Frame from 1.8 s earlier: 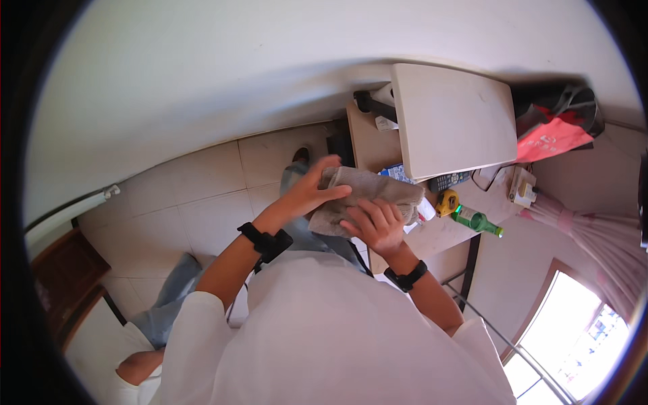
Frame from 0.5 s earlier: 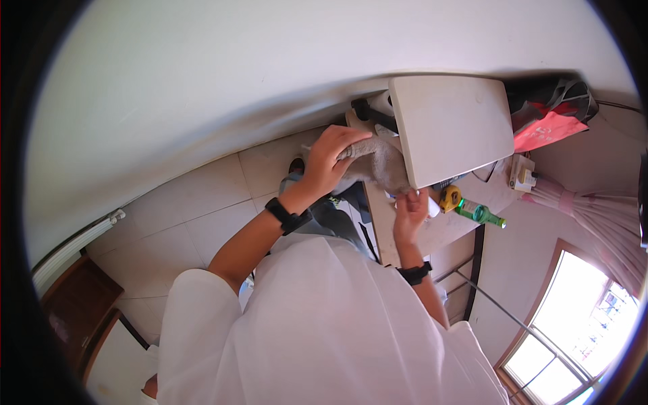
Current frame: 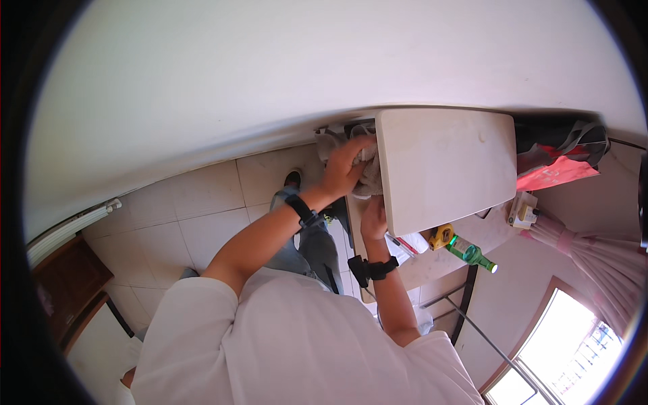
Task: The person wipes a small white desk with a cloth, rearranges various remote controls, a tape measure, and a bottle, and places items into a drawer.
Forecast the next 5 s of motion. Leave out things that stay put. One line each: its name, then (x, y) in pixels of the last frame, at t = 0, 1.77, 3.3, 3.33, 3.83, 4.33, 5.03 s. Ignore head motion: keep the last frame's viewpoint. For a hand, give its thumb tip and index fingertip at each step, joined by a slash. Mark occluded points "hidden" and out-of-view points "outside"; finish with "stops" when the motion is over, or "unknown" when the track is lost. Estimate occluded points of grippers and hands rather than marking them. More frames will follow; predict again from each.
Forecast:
grey-brown cloth: (356, 162) (361, 184) (400, 293) (400, 292) (415, 281) (419, 287) (419, 287)
round red-framed mirror: hidden hidden (454, 207) (454, 207) (429, 165) (441, 180) (439, 174)
white pill bottle: hidden hidden (446, 203) (446, 203) (420, 159) (425, 162) (422, 147)
left hand: (361, 162)/(375, 139) (347, 180)/(344, 165) (386, 297)/(412, 277) (385, 289)/(410, 266) (402, 147)/(409, 125) (413, 144)/(407, 129) (399, 136)/(395, 119)
right hand: (371, 195)/(384, 182) (382, 189)/(389, 173) (400, 298)/(410, 288) (402, 294)/(411, 286) (421, 273)/(441, 274) (402, 179)/(420, 172) (417, 176)/(424, 175)

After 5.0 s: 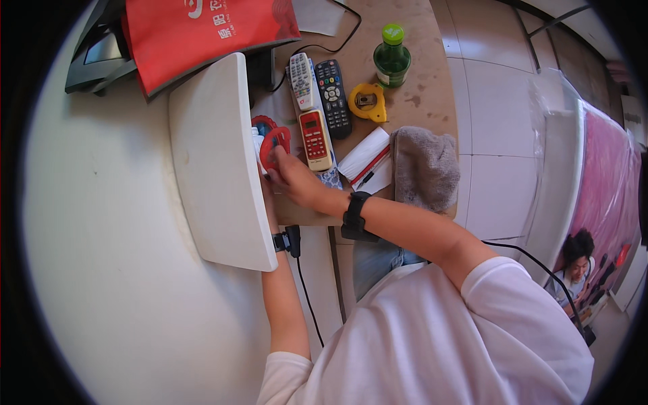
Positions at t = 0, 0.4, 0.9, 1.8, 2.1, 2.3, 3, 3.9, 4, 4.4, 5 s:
round red-framed mirror: (268, 142) (284, 153) (309, 199) (474, 130) (481, 83) (474, 60) (396, 2) outside stops
white pill bottle: (258, 148) (272, 160) (302, 201) (477, 138) (483, 94) (474, 71) (399, 8) outside stops
green plastic bottle: (392, 59) (392, 59) (392, 59) (392, 59) (392, 59) (392, 59) (392, 59) (383, 46) (372, 30) (353, 2) (355, 2)
left hand: (258, 167)/(250, 162) (275, 174)/(270, 167) (304, 214)/(304, 205) (472, 160)/(424, 119) (484, 118)/(431, 99) (478, 93)/(422, 85) (416, 16)/(382, 28) (398, 52)/(369, 63) (388, 42)/(361, 56) (368, 25)/(353, 41) (291, 160)/(290, 171)
right hand: (269, 177)/(268, 167) (292, 184)/(297, 169) (334, 214)/(331, 201) (484, 194)/(502, 113) (511, 137)/(492, 65) (509, 106)/(480, 41) (440, 19)/outside (412, 54)/(361, 49) (385, 36)/(358, 36) outside (279, 160)/(264, 154)

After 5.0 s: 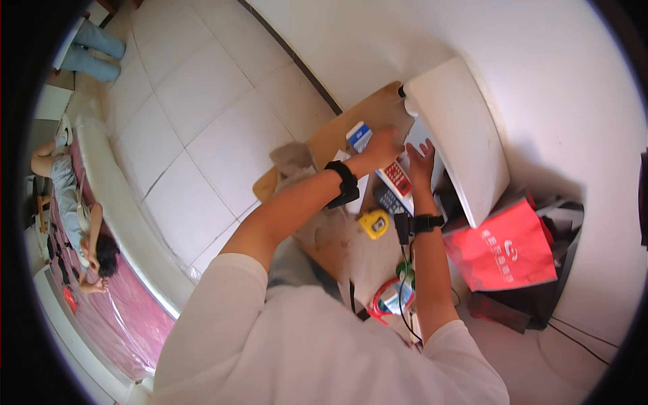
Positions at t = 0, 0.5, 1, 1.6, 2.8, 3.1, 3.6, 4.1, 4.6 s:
grey-brown cloth: (297, 172) (297, 172) (297, 172) (297, 172) (301, 197) (281, 184) (311, 136) (377, 106) (392, 105)
white thread spool: (410, 104) (410, 131) (408, 165) (398, 259) stops
left hand: (400, 148)/(395, 137) (411, 104)/(408, 93) (385, 174)/(391, 156) (373, 265)/(389, 249) (293, 190)/(290, 142) (266, 163)/(278, 148) (267, 110)/(284, 98) (360, 74)/(370, 62) (379, 87)/(387, 78)
right hand: (409, 144)/(420, 139) (418, 134)/(432, 129) (392, 169)/(412, 161) (383, 254)/(402, 257) (313, 221)/(329, 203) (279, 198)/(312, 180) (332, 174)/(356, 174) (375, 140)/(384, 139) (388, 121)/(400, 123)

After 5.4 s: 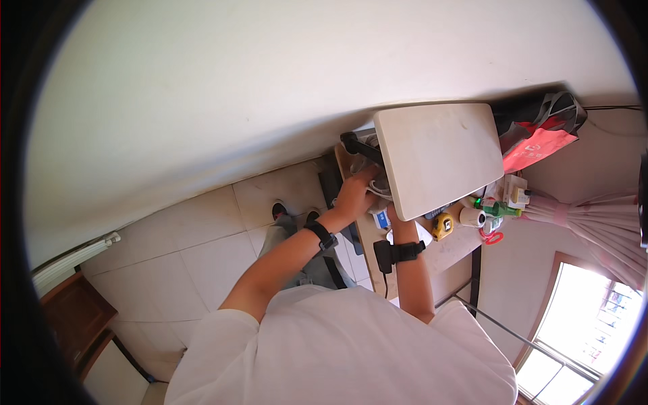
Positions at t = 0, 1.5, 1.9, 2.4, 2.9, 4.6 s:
grey-brown cloth: (375, 177) (454, 192) (433, 199) (442, 213) (449, 195) (431, 143)
left hand: (378, 188)/(381, 165) (367, 159)/(364, 154) (368, 162)/(367, 161) (368, 159)/(369, 160) (386, 142)/(401, 151) (433, 123)/(431, 113)
right hand: (387, 182)/(398, 167) (452, 166)/(455, 151) (423, 168)/(431, 153) (441, 201)/(442, 187) (446, 193)/(450, 180) (428, 121)/(427, 122)

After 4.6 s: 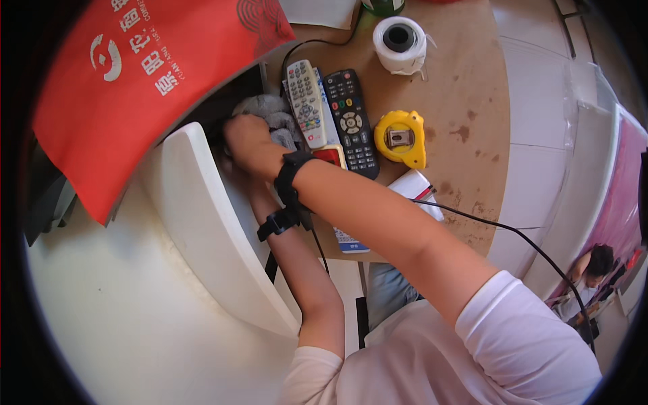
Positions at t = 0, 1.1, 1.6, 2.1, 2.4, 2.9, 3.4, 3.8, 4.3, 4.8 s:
grey-brown cloth: (268, 116) (261, 118) (297, 234) (496, 248) (479, 216) stops
white thread spool: (400, 46) (400, 46) (400, 46) (400, 46) (400, 46) (410, 36) (345, 203) (281, 247) (280, 232) (280, 252)
left hand: (231, 141)/(225, 131) (256, 156)/(234, 149) (324, 244)/(300, 237) (473, 283)/(476, 251) (421, 245)/(411, 228) (385, 226)/(377, 211) (370, 237)/(337, 219) (304, 239)/(286, 235) (293, 231)/(282, 224) (469, 261)/(463, 239)
right hand: (231, 150)/(235, 146) (238, 151)/(234, 138) (323, 254)/(283, 214) (491, 244)/(498, 206) (466, 213)/(482, 175) (416, 59)/(427, 7) (370, 208)/(355, 157) (298, 254)/(275, 234) (288, 242)/(269, 215) (476, 258)/(477, 238)

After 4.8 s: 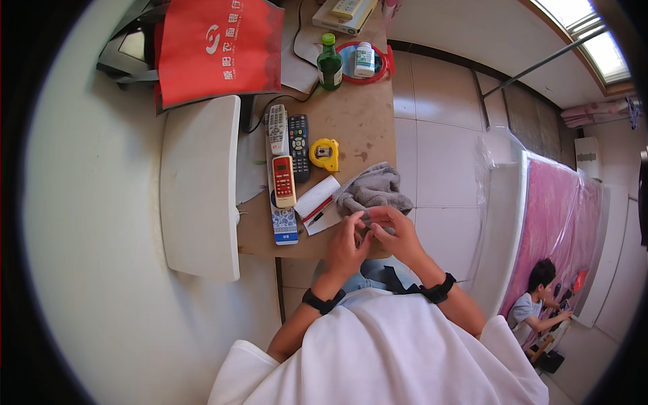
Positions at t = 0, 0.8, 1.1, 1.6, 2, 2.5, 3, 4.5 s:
round red-framed mirror: (362, 63) (362, 63) (362, 63) (357, 62) (371, 70) (376, 87) (252, 164) (242, 170)
white pill bottle: (364, 60) (364, 60) (364, 60) (358, 61) (381, 65) (393, 87) (263, 158) hidden
left hand: (370, 234)/(361, 213) (448, 159)/(445, 151) (395, 79)/(376, 65) (372, 70)/(348, 67) (393, 76)/(371, 75) (409, 97)/(383, 98) (281, 155)/(255, 169) (235, 186)/(224, 202)
right hand: (373, 225)/(371, 211) (409, 107)/(405, 93) (391, 53)/(392, 59) (384, 44)/(379, 59) (396, 51)/(397, 68) (391, 60)/(383, 78) (248, 124)/(249, 133) (230, 175)/(221, 173)

